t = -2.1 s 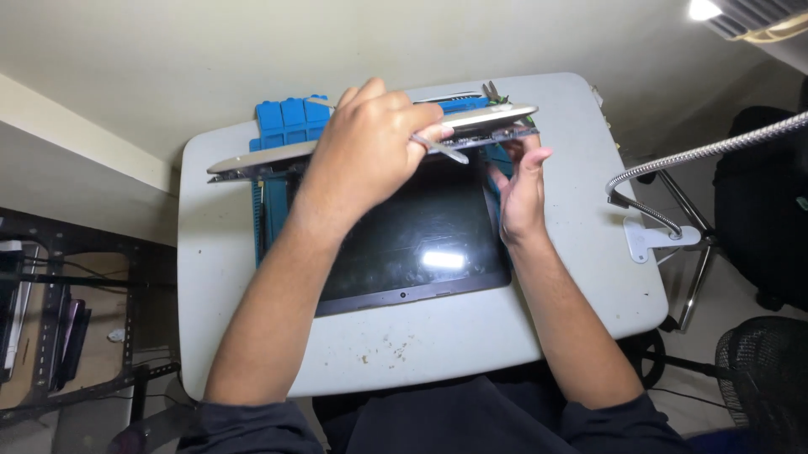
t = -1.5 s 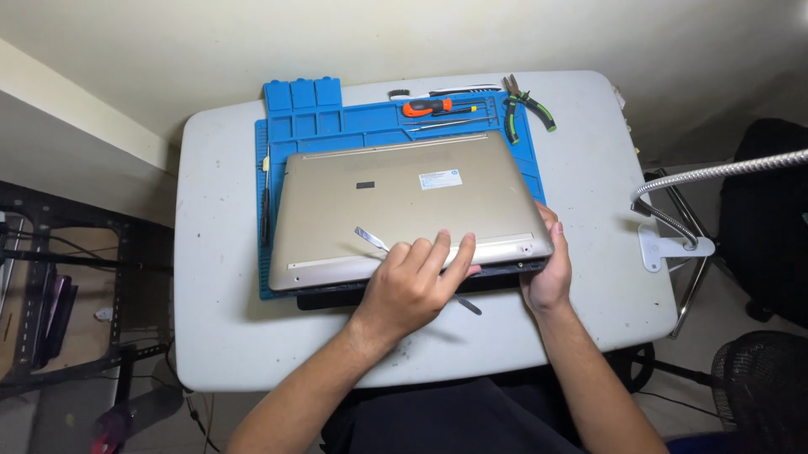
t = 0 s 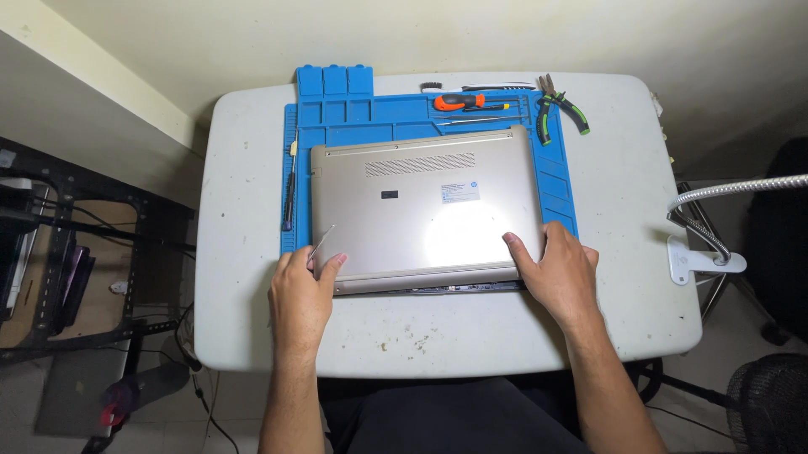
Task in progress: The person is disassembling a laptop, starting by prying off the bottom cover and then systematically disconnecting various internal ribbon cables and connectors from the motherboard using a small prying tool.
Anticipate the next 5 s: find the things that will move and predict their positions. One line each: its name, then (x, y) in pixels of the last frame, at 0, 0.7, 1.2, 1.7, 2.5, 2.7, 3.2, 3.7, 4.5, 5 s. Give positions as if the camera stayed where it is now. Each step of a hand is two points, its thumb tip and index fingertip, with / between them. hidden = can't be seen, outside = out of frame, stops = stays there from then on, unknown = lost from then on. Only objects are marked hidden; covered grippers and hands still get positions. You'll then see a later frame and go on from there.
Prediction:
silver laptop bottom cover: (424, 209) (428, 178) (436, 149) (485, 39) (487, 8) (491, 12) (495, 8) (488, 29) (483, 46) (483, 46)
thin metal pry tool: (316, 248) (275, 246) (293, 138) (315, 6) outside outside (354, 1) (342, 106) (310, 300) (313, 300)
left hand: (339, 256)/(313, 251) (318, 250)/(286, 237) (257, 170)/(275, 160) (345, 5)/(340, 29) outside outside (375, 9)/(364, 14) (362, 118)/(344, 129) (306, 305)/(314, 292) (295, 303)/(314, 293)
right hand: (509, 237)/(540, 238) (549, 225)/(557, 226) (604, 156)/(578, 140) (664, 9)/(611, 40) (581, 54)/(590, 44) (575, 59)/(588, 42) (596, 55)/(614, 35) (585, 59)/(606, 35) (555, 272)/(550, 267) (555, 282)/(552, 275)

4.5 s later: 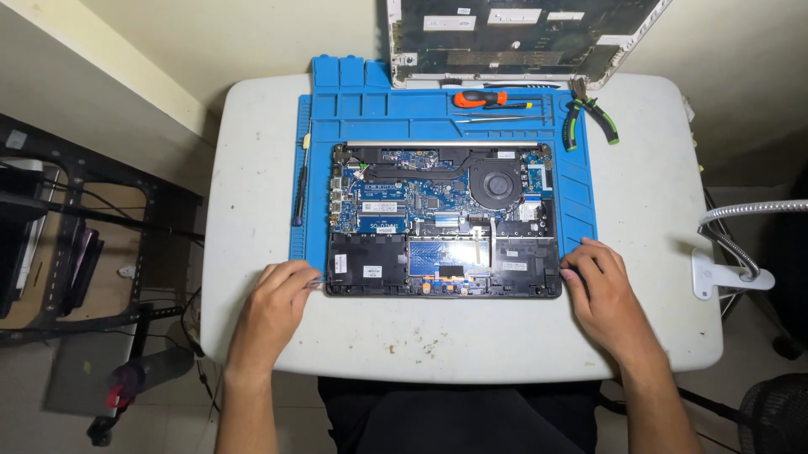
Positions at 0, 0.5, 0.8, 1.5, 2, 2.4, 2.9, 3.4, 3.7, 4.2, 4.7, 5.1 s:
thin metal pry tool: (313, 284) (316, 285) (316, 285) (315, 282) (282, 289) (283, 289) (365, 223) (454, 151) (511, 106) (513, 112) (514, 117) (515, 121)
left hand: (309, 289)/(318, 275) (298, 286)/(318, 277) (305, 283)/(318, 276) (305, 283)/(316, 275) (343, 305)/(319, 276) (342, 300)/(320, 279) (285, 283)/(306, 266) (382, 172)/(402, 156) (494, 107)/(502, 108) (501, 107)/(499, 117) stops
right hand: (568, 272)/(563, 267) (567, 283)/(564, 276) (569, 280)/(564, 274) (569, 281)/(564, 277) (537, 308)/(564, 273) (539, 305)/(564, 276) (540, 306)/(576, 271) (515, 301)/(552, 252) (516, 297)/(554, 254) (519, 293)/(548, 261) stops

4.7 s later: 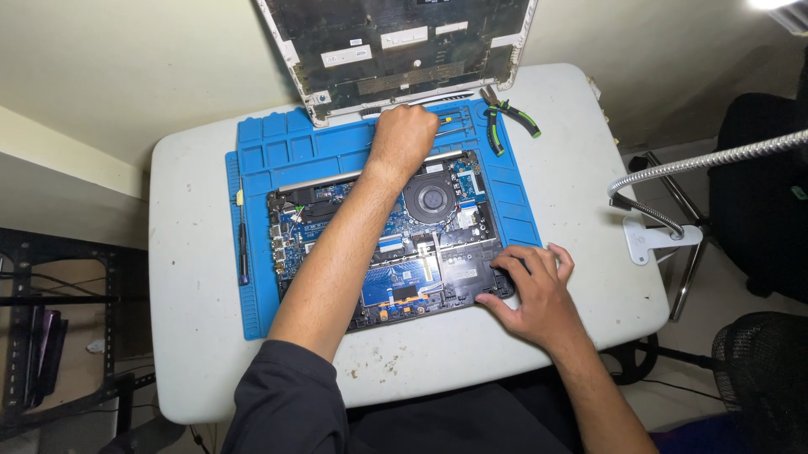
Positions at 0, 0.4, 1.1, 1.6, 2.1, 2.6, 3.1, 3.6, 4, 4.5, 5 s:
thin metal pry tool: (434, 133) (438, 136) (415, 142) stops
dark blue precision screwdriver with yellow tape: (242, 233) (242, 233) (238, 222) (224, 251) (215, 313) (261, 289) (319, 299) (310, 309) (233, 288) (218, 306) (226, 305)
left hand: (422, 127)/(423, 136) (420, 126)/(423, 135) (238, 242)/(232, 244) (213, 271)/(210, 261) (201, 287)/(212, 279) (217, 276)/(228, 275) (308, 291)/(307, 290) (296, 304)/(299, 300) (188, 290)/(184, 289) (185, 314)/(186, 314) (199, 310)/(196, 309)
right hand: (475, 297)/(494, 266) (476, 297)/(494, 267) (468, 313)/(488, 262) (470, 313)/(493, 260) (471, 310)/(495, 258) (458, 292)/(463, 272) (373, 326)/(371, 311) (374, 324)/(377, 324) (312, 209)/(315, 204) (249, 156)/(250, 160) (255, 156)/(252, 153)

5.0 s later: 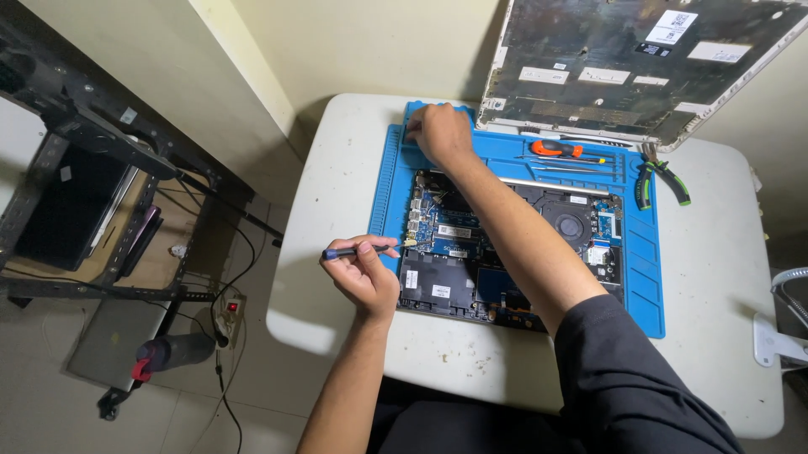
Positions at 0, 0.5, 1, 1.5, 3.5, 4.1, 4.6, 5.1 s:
dark blue precision screwdriver with yellow tape: (376, 248) (370, 251) (370, 262) (413, 234) (405, 215) (400, 183) (401, 182) (407, 178)
left hand: (360, 244)/(355, 242) (334, 246)/(335, 246) (340, 253)/(338, 250) (410, 229)/(403, 227) (388, 214)/(383, 212) (386, 181)/(388, 179) (389, 178)/(392, 175) (399, 173)/(400, 173)
right hand: (413, 133)/(411, 130) (475, 206)/(475, 202) (677, 323)/(689, 308) (638, 311)/(651, 296) unknown

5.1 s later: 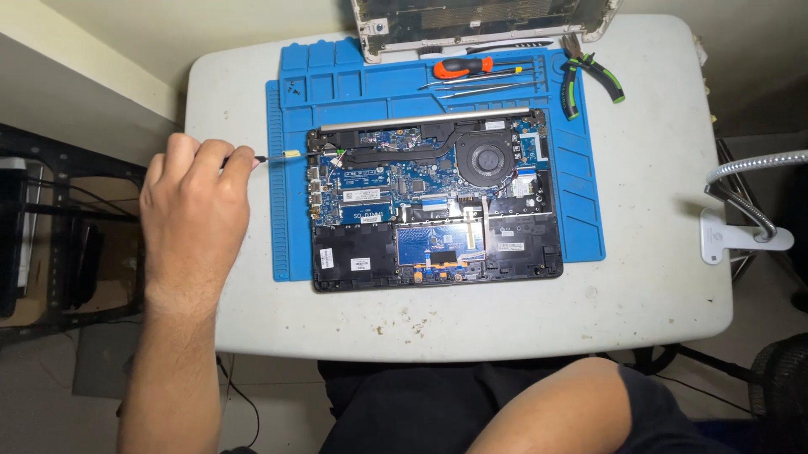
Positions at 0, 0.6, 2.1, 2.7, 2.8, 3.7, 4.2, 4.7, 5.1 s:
dark blue precision screwdriver with yellow tape: (260, 159) (291, 139) (308, 141) (307, 141) (309, 141) (307, 147) (307, 148) (272, 159) (279, 156)
left hand: (248, 156)/(246, 156) (218, 129)/(245, 158) (257, 101)/(276, 126) (239, 97)/(265, 130) (248, 99)/(265, 130) (255, 93)/(270, 129) (263, 96)/(266, 132) (253, 153)/(232, 166) (248, 149)/(243, 170)

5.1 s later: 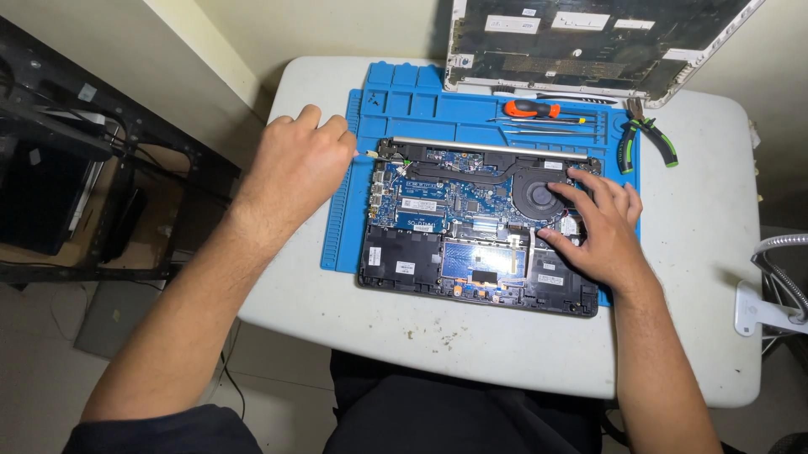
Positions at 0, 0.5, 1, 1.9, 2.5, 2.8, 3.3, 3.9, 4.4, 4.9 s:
dark blue precision screwdriver with yellow tape: (361, 153) (360, 150) (366, 151) (375, 147) (380, 144) (380, 144) (379, 145) (378, 146) (329, 148) (397, 231)
left hand: (336, 141)/(328, 159) (337, 140)/(328, 156) (342, 142)/(333, 156) (340, 118)/(350, 154) (339, 113)/(360, 127) (351, 115)/(350, 140) (367, 123)/(366, 136) (342, 117)/(338, 136) (311, 153)/(301, 156) (382, 238)/(378, 238)
right hand: (539, 233)/(552, 188) (539, 233)/(552, 188) (539, 232)/(552, 187) (542, 237)/(553, 188) (524, 203)/(539, 171) (401, 162)/(401, 139) (392, 157)/(396, 152) (393, 151)/(389, 138) (393, 151)/(389, 131) (461, 219)/(457, 204)

